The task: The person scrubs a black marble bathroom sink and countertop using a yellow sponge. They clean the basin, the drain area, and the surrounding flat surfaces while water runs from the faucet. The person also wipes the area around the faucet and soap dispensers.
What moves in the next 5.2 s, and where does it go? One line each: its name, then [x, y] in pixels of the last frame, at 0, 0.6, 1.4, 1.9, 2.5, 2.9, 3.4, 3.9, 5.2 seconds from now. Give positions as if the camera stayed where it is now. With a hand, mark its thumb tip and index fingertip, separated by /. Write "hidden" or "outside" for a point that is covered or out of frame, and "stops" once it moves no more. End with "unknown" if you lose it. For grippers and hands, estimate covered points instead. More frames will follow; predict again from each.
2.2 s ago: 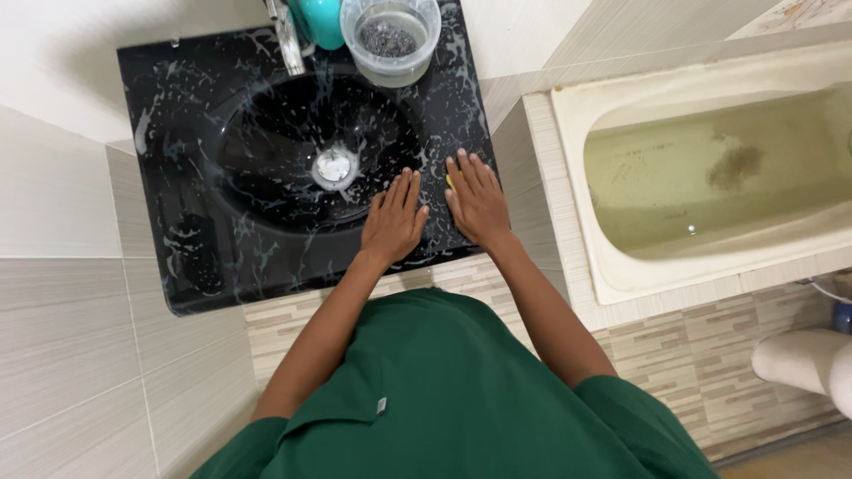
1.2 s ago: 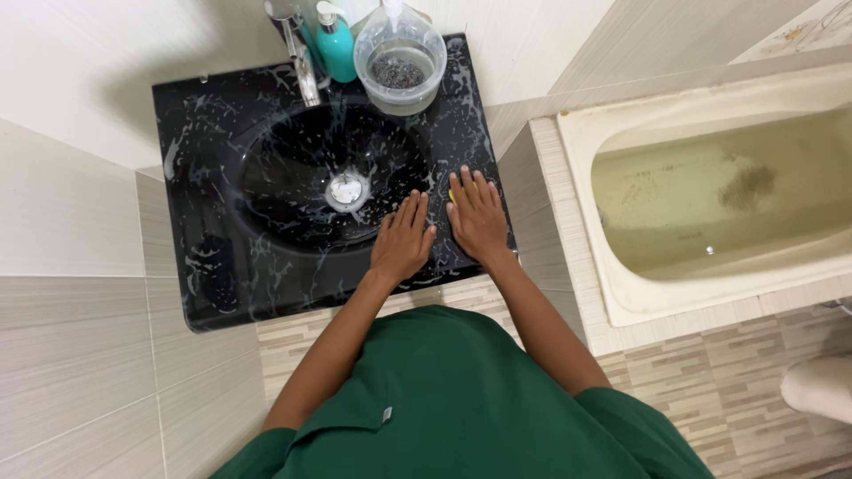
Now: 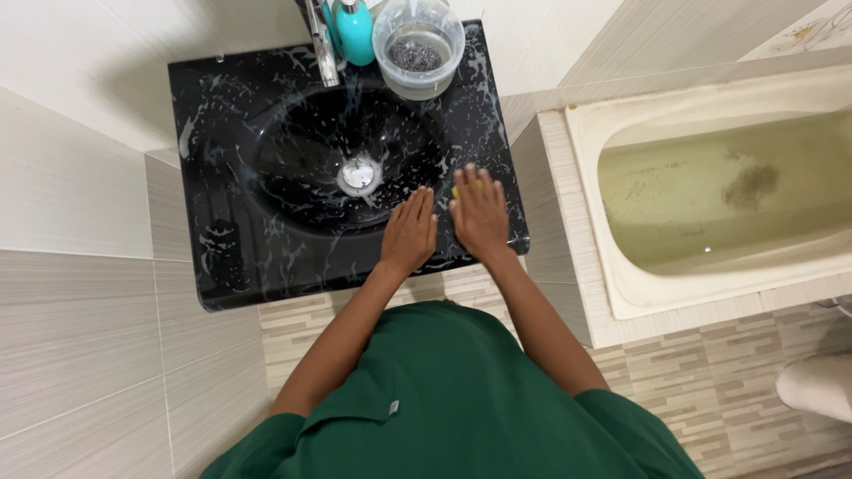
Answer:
yellow sponge: [458, 192] [451, 194] [444, 196] [432, 204] [456, 205] [464, 198] [465, 198] [481, 204] [474, 184]
left hand: [434, 218]/[428, 190] [427, 223]/[422, 197] [421, 223]/[415, 202] [416, 224]/[409, 203] [420, 223]/[413, 202] [433, 218]/[422, 193] [441, 214]/[432, 186] stops
right hand: [455, 202]/[460, 173] [446, 202]/[448, 172] [441, 206]/[441, 178] [432, 212]/[430, 184] [454, 214]/[454, 185] [462, 207]/[464, 179] [464, 207]/[469, 179] [478, 211]/[482, 183] [470, 193]/[478, 165]

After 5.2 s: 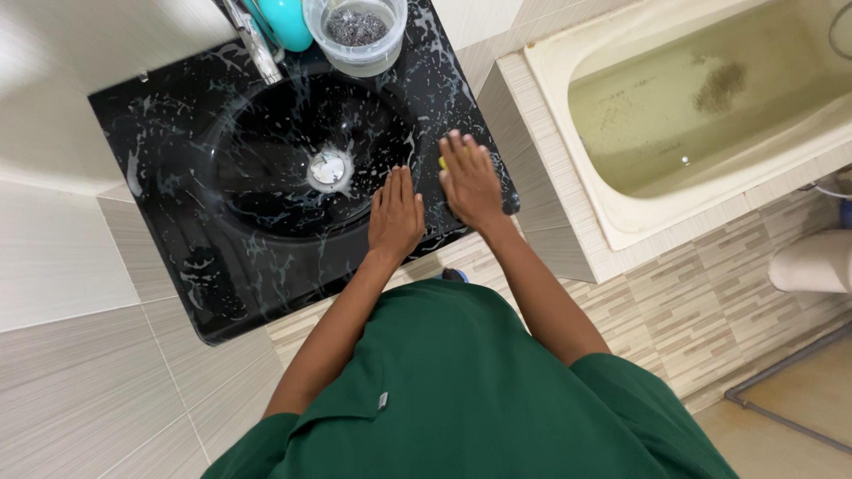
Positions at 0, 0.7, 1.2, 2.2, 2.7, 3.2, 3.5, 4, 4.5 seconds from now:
yellow sponge: [445, 162] [443, 167] [438, 184] [436, 167] [442, 162] [448, 156] [451, 163] [448, 154] [448, 166]
right hand: [444, 173]/[445, 142] [439, 178]/[439, 146] [439, 192]/[437, 159] [442, 174]/[439, 147] [449, 178]/[436, 156] [437, 173]/[438, 141] [440, 177]/[439, 144] [433, 171]/[433, 138] [436, 180]/[433, 148]

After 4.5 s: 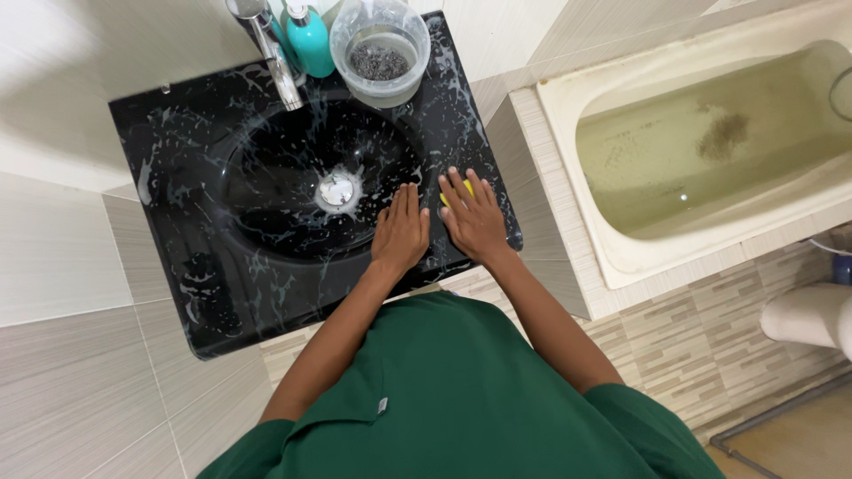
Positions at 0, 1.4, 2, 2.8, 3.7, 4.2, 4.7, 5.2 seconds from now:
yellow sponge: [457, 193] [454, 191] [461, 178] [454, 178] [459, 190] [458, 172] [452, 192] [453, 167]
right hand: [444, 205]/[444, 174] [444, 203]/[444, 172] [450, 194]/[452, 163] [442, 195]/[444, 164] [450, 202]/[450, 171] [446, 188]/[449, 158] [443, 203]/[442, 171] [441, 182]/[441, 151]

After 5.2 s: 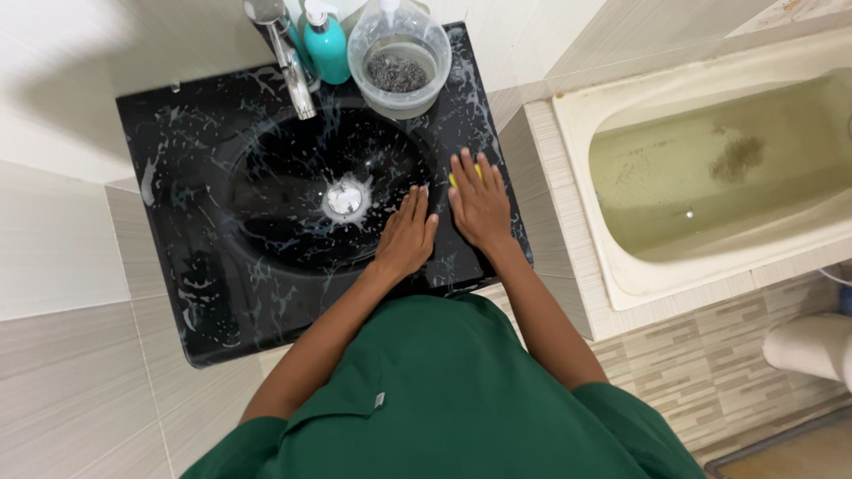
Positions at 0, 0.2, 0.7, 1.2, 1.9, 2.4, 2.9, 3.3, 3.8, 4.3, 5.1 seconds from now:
yellow sponge: [465, 176] [449, 187] [450, 171] [425, 187] hidden hidden hidden hidden [407, 183] [407, 195] [387, 171]
left hand: [433, 216]/[420, 188] [431, 217]/[419, 188] [409, 220]/[406, 202] [408, 218]/[402, 206] [398, 226]/[391, 207] [397, 226]/[390, 206] [397, 227]/[390, 206] [396, 228]/[388, 207] [396, 229]/[387, 208] [394, 230]/[383, 210] [392, 232]/[375, 215]
right hand: [452, 190]/[453, 159] [440, 198]/[437, 168] [442, 185]/[440, 156] [424, 194]/[420, 178] [419, 199]/[415, 185] [420, 206]/[416, 195] [413, 194]/[405, 183] [412, 202]/[403, 186] [415, 197]/[412, 195] [417, 208]/[410, 202] [400, 201]/[388, 186]

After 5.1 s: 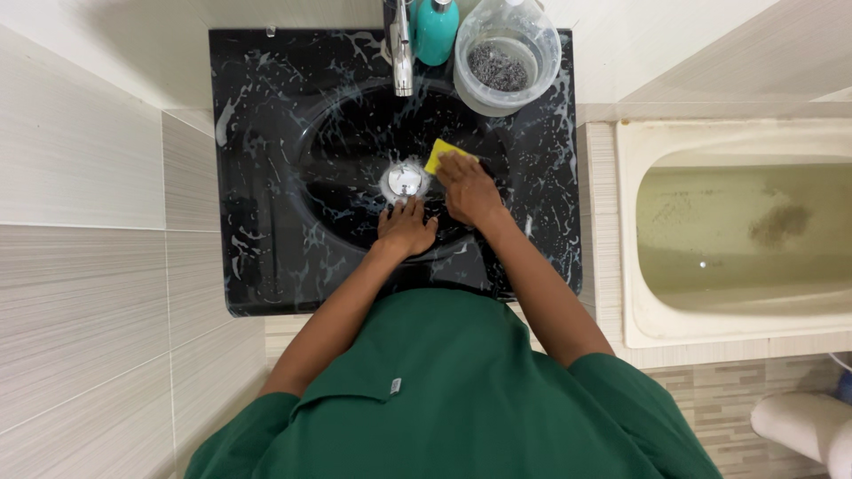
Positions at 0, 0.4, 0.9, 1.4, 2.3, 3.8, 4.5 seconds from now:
yellow sponge: [443, 158] [449, 175] [458, 176] [446, 168] [451, 138] [436, 145] [463, 148]
left hand: [433, 221]/[419, 199] [428, 213]/[414, 193] [416, 219]/[407, 185] [415, 213]/[411, 175] [404, 216]/[413, 169] [407, 187]/[395, 141] [411, 196]/[406, 154]
right hand: [449, 192]/[441, 173] [452, 199]/[446, 183] [456, 198]/[456, 185] [453, 188]/[447, 176] [451, 175]/[451, 151] [441, 166]/[436, 149] [460, 166]/[459, 149]

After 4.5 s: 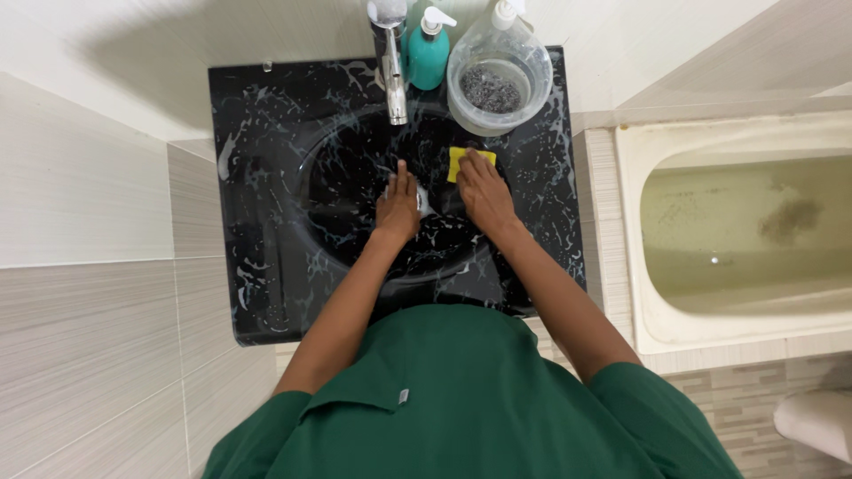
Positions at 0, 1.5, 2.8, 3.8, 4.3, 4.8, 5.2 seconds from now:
yellow sponge: [466, 164] [447, 199] [470, 177] [455, 200] [458, 211] [436, 227] [421, 234]
left hand: [416, 213]/[409, 172] [416, 227]/[412, 192] [413, 235]/[417, 195] [422, 230]/[415, 199] [422, 240]/[412, 221] [411, 236]/[406, 216] [395, 233]/[380, 210]
right hand: [464, 182]/[462, 165] [457, 206]/[449, 192] [465, 195]/[456, 165] [446, 215]/[443, 192] [459, 217]/[456, 194] [442, 231]/[444, 212] [427, 238]/[430, 221]

